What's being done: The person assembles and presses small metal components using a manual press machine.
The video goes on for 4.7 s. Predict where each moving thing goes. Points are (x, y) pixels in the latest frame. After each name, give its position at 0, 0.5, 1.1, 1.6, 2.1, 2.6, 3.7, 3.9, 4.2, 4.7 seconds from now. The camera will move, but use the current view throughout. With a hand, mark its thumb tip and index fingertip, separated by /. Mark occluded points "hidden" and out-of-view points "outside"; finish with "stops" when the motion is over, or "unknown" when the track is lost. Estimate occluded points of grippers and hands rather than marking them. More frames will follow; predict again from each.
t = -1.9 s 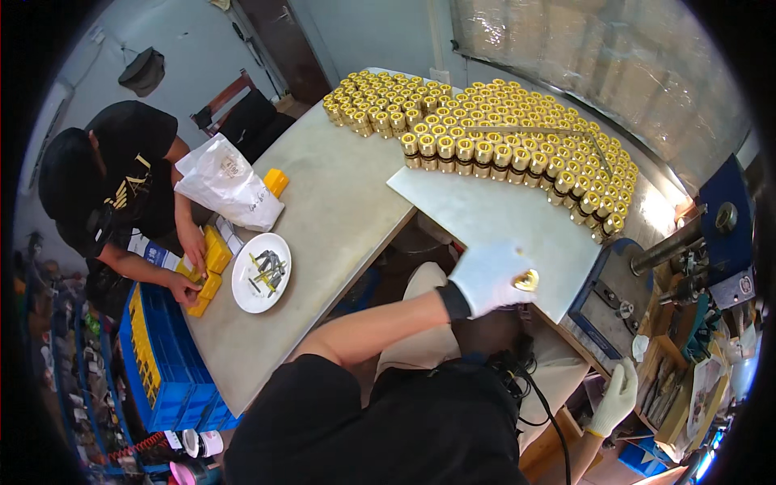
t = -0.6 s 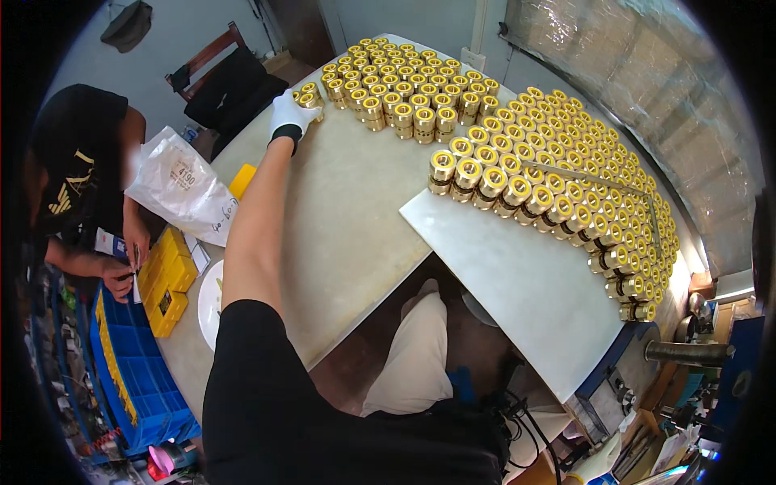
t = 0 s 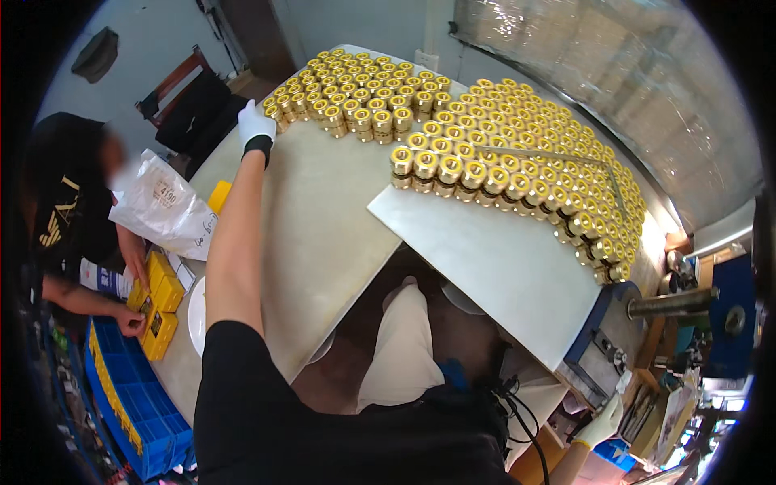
brass fitting: (401, 166) (396, 160) (439, 230) (612, 338) (627, 346) (635, 350) (632, 358) stops
metal press lever: hidden hidden hidden hidden hidden hidden (703, 428) (703, 420) (694, 414) hidden
left hand: (274, 109)/(261, 102) (403, 160)/(400, 140) (423, 227)/(421, 213) (609, 332)/(612, 312) (565, 380)/(578, 353) (625, 364)/(641, 333) unknown
right hand: (616, 397)/(615, 393) (611, 391)/(611, 386) (606, 389)/(607, 384) (606, 392)/(607, 385) (666, 423)/(676, 413) unknown

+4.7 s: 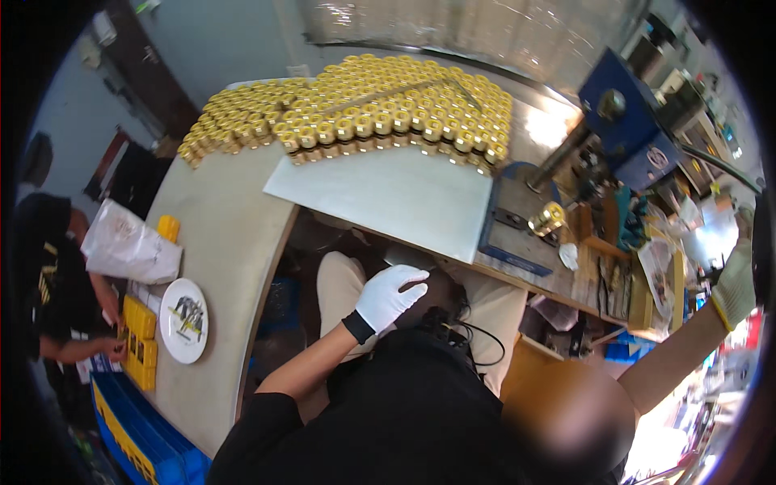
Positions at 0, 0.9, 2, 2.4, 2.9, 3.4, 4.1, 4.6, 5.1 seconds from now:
brass fitting: (547, 219) (547, 219) (547, 219) (547, 219) (549, 215) (469, 217) (440, 213) stops
brass fitting: hidden (295, 139) (426, 196) (513, 200) (454, 203) (439, 195) (523, 212) (547, 217) (547, 217)
metal press lever: (724, 166) hidden (717, 146) (717, 146) (717, 146) (717, 146) (717, 146) (717, 146) (689, 185)
left hand: (425, 289)/(425, 277) (301, 140)/(290, 127) (405, 196)/(404, 182) (499, 196)/(497, 182) (431, 204)/(432, 187) (413, 200)/(413, 180) (523, 210)/(518, 193) (511, 263)/(508, 223) (491, 311)/(496, 292)
right hand: (747, 221)/(752, 199) (591, 270)/(591, 263) (586, 280)/(582, 273) (578, 270)/(578, 262) (541, 214)/(558, 211) (454, 222)/(468, 216) (504, 298)/(513, 286) (596, 279)/(605, 267) unknown

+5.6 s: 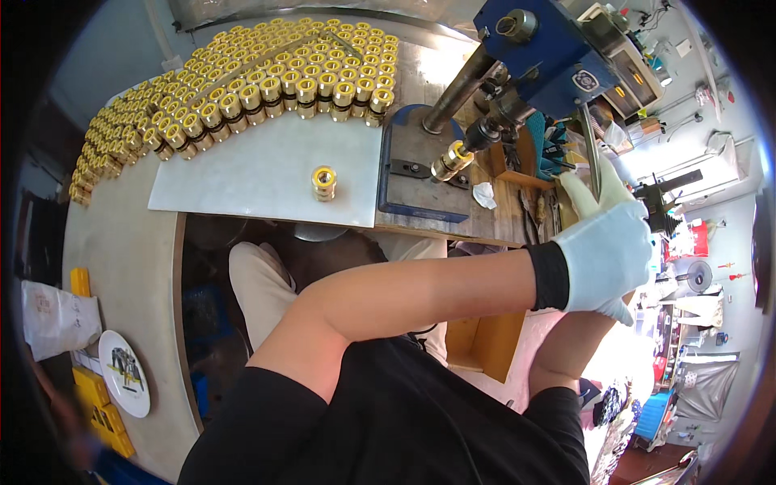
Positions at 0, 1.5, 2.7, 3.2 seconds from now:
brass fitting: (452, 161) (459, 160) hidden (346, 174)
brass fitting: hidden (299, 120) (418, 160) (450, 159)
metal press lever: (590, 148) (676, 76) stops
left hand: (617, 319)/(622, 275) (293, 124)/(281, 113) (411, 159)/(403, 145) (441, 195)/(427, 147)
right hand: (548, 188)/(571, 167) (452, 158)/(471, 152) (415, 256)/(423, 231) (485, 232)/(496, 206)

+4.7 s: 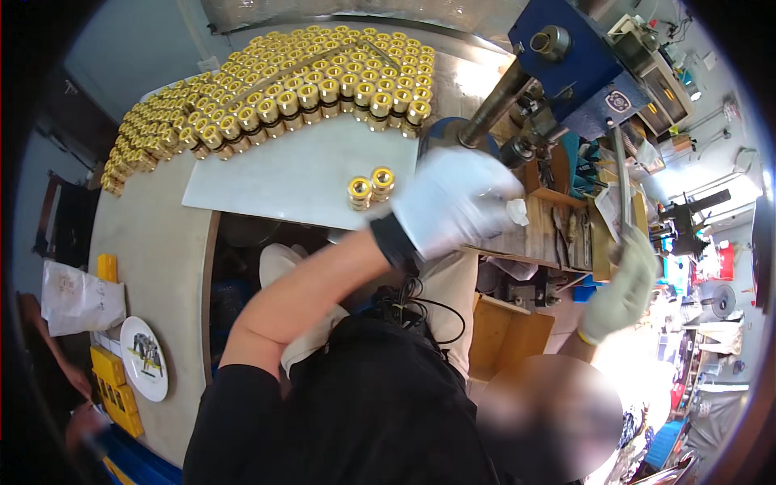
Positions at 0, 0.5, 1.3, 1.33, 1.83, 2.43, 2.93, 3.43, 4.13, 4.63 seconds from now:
brass fitting: (482, 175) (482, 175) (487, 182) (484, 184) (377, 208) stops
brass fitting: hidden (373, 95) (361, 138) (361, 138) (343, 139) (452, 171) (481, 174) stops
metal press lever: (623, 176) (697, 82) (697, 82) (697, 82) (697, 82) hidden hidden (688, 122) (601, 168) (701, 136)
left hand: (512, 226)/(508, 196) (389, 106)/(379, 95) (355, 136)/(349, 127) (355, 135)/(350, 127) (329, 140)/(321, 127) (448, 167)/(437, 149) (468, 214)/(460, 159) (431, 288)/(432, 256) (605, 328)/(625, 282) (427, 295)/(424, 246)
right hand: (631, 247)/(636, 231) (657, 158)/(658, 133) (479, 179)/(500, 170) (474, 187)/(495, 176) (377, 220)/(401, 192) (424, 254)/(437, 230) (538, 232)/(557, 213) (726, 203)/(730, 175) (571, 202)/(586, 179) unknown

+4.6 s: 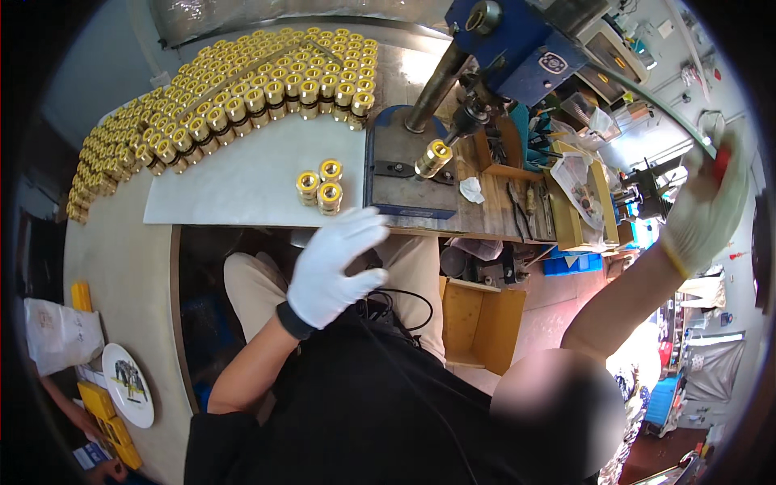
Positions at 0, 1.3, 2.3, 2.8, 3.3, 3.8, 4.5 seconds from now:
brass fitting: (433, 159) (360, 177) (217, 211) (92, 197) (94, 209) (95, 202) hidden
metal press lever: (655, 103) (640, 51) stops
left hand: (391, 279)/(384, 231) (328, 244)/(312, 215) (232, 215)/(215, 208) (98, 191)/(88, 196) (104, 207)/(95, 225) (105, 203)/(99, 219) (220, 88)/(211, 88)
right hand: (701, 155)/(716, 135) (356, 191)/(361, 169) (477, 212)/(476, 204) (487, 214)/(485, 209) (490, 216)/(489, 213) (489, 217)/(489, 214) (461, 214)/(463, 211)

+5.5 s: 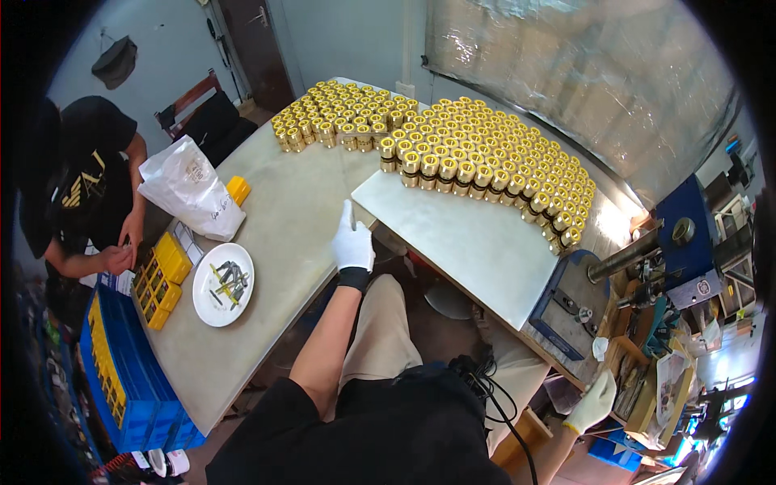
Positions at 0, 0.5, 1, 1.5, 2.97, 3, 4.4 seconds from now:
L-shaped metal bar: (343, 170) (369, 187) (376, 190) (377, 187) (383, 200) (384, 201) (499, 300)
cluster of brass fittings: hidden hidden (408, 162) (408, 162) (403, 164) (403, 164) (504, 252)
left hand: (354, 225)/(342, 204) (389, 224)/(375, 201) (390, 228)/(375, 209) (398, 215)/(380, 195) (401, 231)/(384, 211) (403, 233)/(385, 213) (525, 358)/(504, 316)
right hand: (604, 370)/(604, 367) (560, 343)/(560, 335) (435, 305)/(438, 292) (408, 293)/(412, 281) (405, 277)/(413, 276) (408, 276)/(415, 277) (540, 362)/(541, 367)

